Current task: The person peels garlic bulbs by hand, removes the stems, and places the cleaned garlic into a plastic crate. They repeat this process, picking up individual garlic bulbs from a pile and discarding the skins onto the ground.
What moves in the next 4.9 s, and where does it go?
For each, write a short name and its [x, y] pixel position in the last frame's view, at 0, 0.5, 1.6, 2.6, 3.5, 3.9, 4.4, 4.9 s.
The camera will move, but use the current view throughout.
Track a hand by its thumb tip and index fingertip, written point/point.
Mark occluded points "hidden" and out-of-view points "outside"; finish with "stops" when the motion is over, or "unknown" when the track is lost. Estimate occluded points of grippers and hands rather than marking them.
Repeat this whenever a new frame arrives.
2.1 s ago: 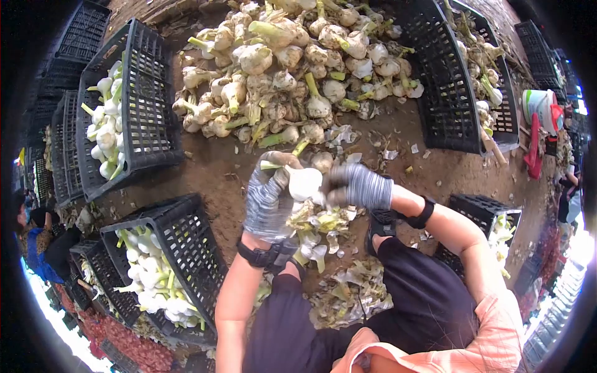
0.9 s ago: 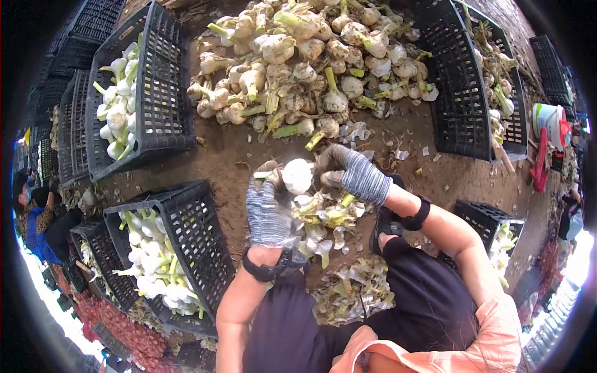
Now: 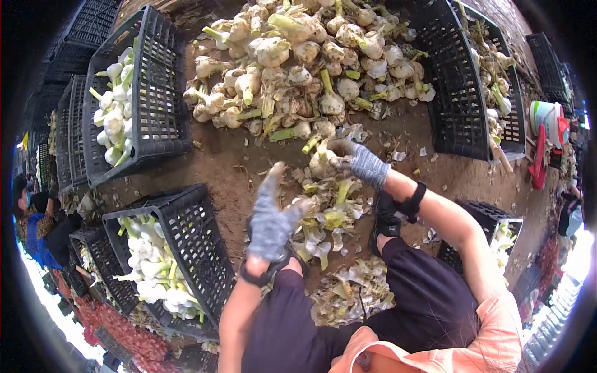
garlic bulb: [324, 163] [322, 174] [319, 171] [329, 181] [328, 179] [335, 180] [324, 171] [328, 174]
left hand: [311, 203]/[281, 169] [334, 194]/[313, 154] [296, 164]/[291, 151] [326, 181]/[320, 162] [323, 181]/[321, 165] [325, 186]/[329, 170] [302, 169]/[302, 154] [315, 173]/[311, 150]
right hand: [330, 166]/[325, 149] [330, 161]/[327, 149] [340, 168]/[336, 155] [337, 167]/[340, 159] [347, 171]/[348, 156] [351, 170]/[349, 153] [339, 162]/[345, 157] [338, 168]/[334, 157]

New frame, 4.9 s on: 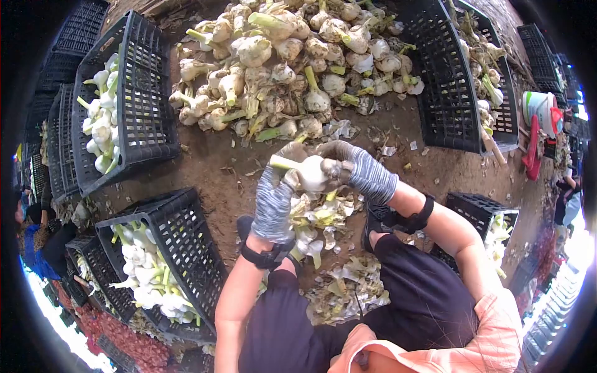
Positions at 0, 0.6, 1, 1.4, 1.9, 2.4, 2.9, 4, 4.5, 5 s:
garlic bulb: [312, 173] [307, 173] [301, 174] [307, 178] [321, 186] [291, 165] [300, 168] [245, 157] hidden hidden
garlic bulb: [317, 100] [317, 100] [317, 100] [317, 100] [317, 100] [317, 100] [317, 100] [317, 100] [315, 99] [311, 129]
left hand: [299, 172]/[295, 149] [326, 192]/[299, 152] [283, 172]/[302, 162] [280, 166]/[282, 158] [310, 189]/[304, 175] [269, 167]/[278, 157] [278, 168]/[286, 158] [220, 166]/[218, 159] [234, 148]/[223, 132] [320, 160]/[290, 128]
right hand: [323, 166]/[320, 155] [316, 162]/[314, 147] [332, 168]/[323, 159] [330, 181]/[321, 165] [335, 144]/[328, 136] [345, 201]/[336, 193] [359, 126]/[349, 122] [315, 186]/[313, 176] [317, 95]/[330, 87] [313, 112]/[320, 111]

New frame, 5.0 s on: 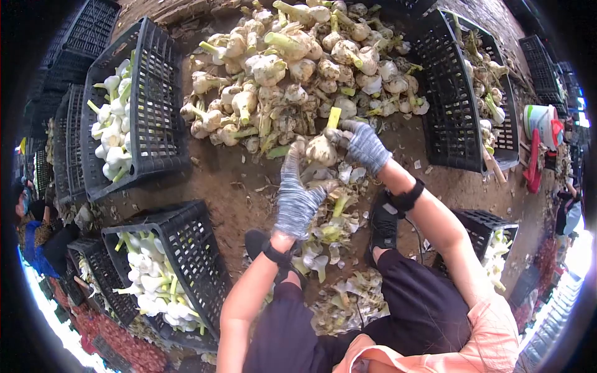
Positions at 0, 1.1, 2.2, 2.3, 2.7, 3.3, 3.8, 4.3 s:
garlic bulb: [322, 149] [304, 178] [306, 169] [308, 169] [328, 178] [320, 187] [316, 175] [325, 183]
left hand: [330, 181]/[303, 149] [274, 158]/[297, 156] [283, 179]/[280, 166] [285, 177]/[282, 165] [335, 205]/[306, 158] [337, 210]/[309, 167] [292, 171]/[301, 160] [315, 191]/[311, 178]
right hand: [325, 134]/[331, 132] [336, 189]/[331, 174] [352, 201]/[349, 177] [341, 187]/[342, 162] [344, 159]/[317, 171] [329, 176]/[329, 168] [335, 198]/[331, 181] [352, 166]/[344, 157]

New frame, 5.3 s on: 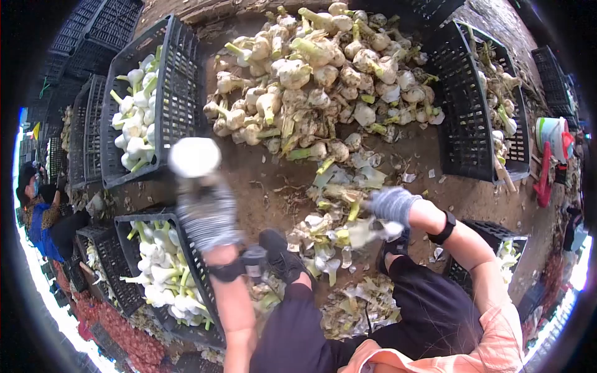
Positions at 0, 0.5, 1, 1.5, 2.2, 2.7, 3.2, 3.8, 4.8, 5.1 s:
large garlic bulb: [320, 52] [318, 43] [312, 136] [325, 162] [334, 174] [335, 181] [311, 179] [137, 153] [139, 147] [139, 147]
large garlic bulb: [293, 74] [293, 74] [293, 74] [293, 74] [293, 74] [293, 74] [293, 74] [293, 74] [296, 148] [302, 154]
left hand: [183, 181]/[193, 162] [255, 159]/[266, 140] [342, 160]/[296, 117] [309, 169]/[328, 154] [334, 175]/[325, 153] [331, 178]/[318, 157] [284, 170]/[300, 158] [128, 191]/[147, 150] [283, 160]/[290, 135] [293, 161]/[297, 135]
right hand: [374, 222]/[363, 207] [306, 51]/[310, 35] [334, 116]/[331, 118] [355, 160]/[347, 143] [360, 172]/[353, 148] [374, 160]/[358, 151] [373, 229]/[366, 224] [336, 166]/[331, 140] [320, 141]/[316, 127] [320, 140]/[320, 130]

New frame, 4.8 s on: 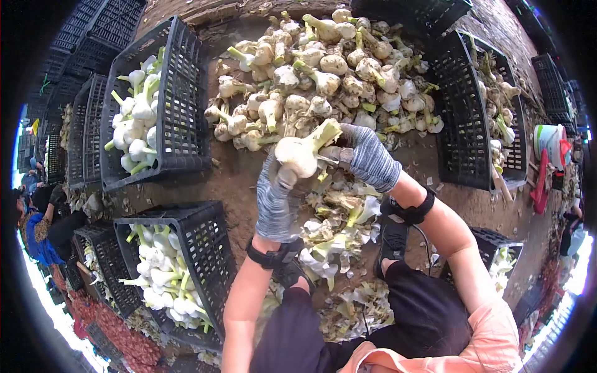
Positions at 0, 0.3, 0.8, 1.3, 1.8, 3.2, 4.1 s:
large garlic bulb: [298, 156] [304, 162] [313, 167] [286, 162] [306, 170] [321, 187] [323, 194]
left hand: [288, 171]/[293, 145] [298, 172]/[301, 145] [334, 194]/[293, 145] [265, 167]/[293, 158] [301, 181]/[292, 154] [312, 192]/[306, 176] [310, 190]/[315, 176]
right hand: [323, 152]/[319, 137] [323, 151]/[323, 140] [331, 181]/[326, 166] [330, 211]/[324, 197] [324, 174]/[325, 155] [367, 212]/[356, 199] [360, 218]/[353, 215]

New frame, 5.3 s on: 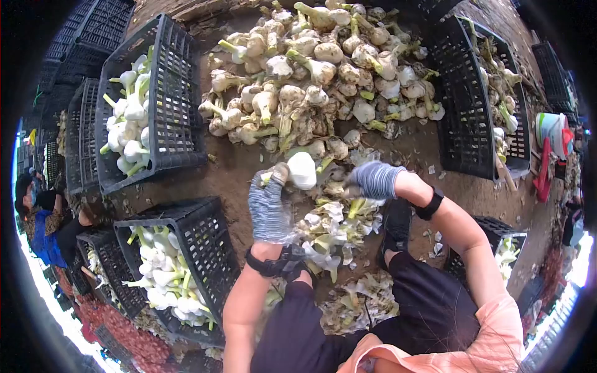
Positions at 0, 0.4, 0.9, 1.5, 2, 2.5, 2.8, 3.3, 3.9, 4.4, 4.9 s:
large garlic bulb: [301, 170] [114, 139] stops
garlic bulb: [322, 72] [321, 71] [315, 99] [316, 160] [315, 155] [321, 172] [324, 174] [330, 181] [314, 169] [313, 165] [314, 179]
left hand: [280, 166]/[282, 169] [111, 198]/[130, 158] [297, 159]/[277, 135] [299, 162]/[314, 147] [331, 172]/[307, 145] [314, 180]/[303, 159] [317, 174]/[312, 159] [325, 176]/[320, 162] [284, 164]/[299, 159] [284, 163]/[298, 163] [294, 166]/[288, 176]
right hand: [346, 195]/[347, 185] [319, 61]/[322, 52] [322, 84]/[331, 76] [339, 155]/[334, 146] [347, 171]/[337, 156] [351, 183]/[351, 177] [349, 175]/[353, 159] [350, 174]/[348, 167] [362, 232]/[354, 226] [375, 151]/[359, 147] [337, 169]/[341, 164]

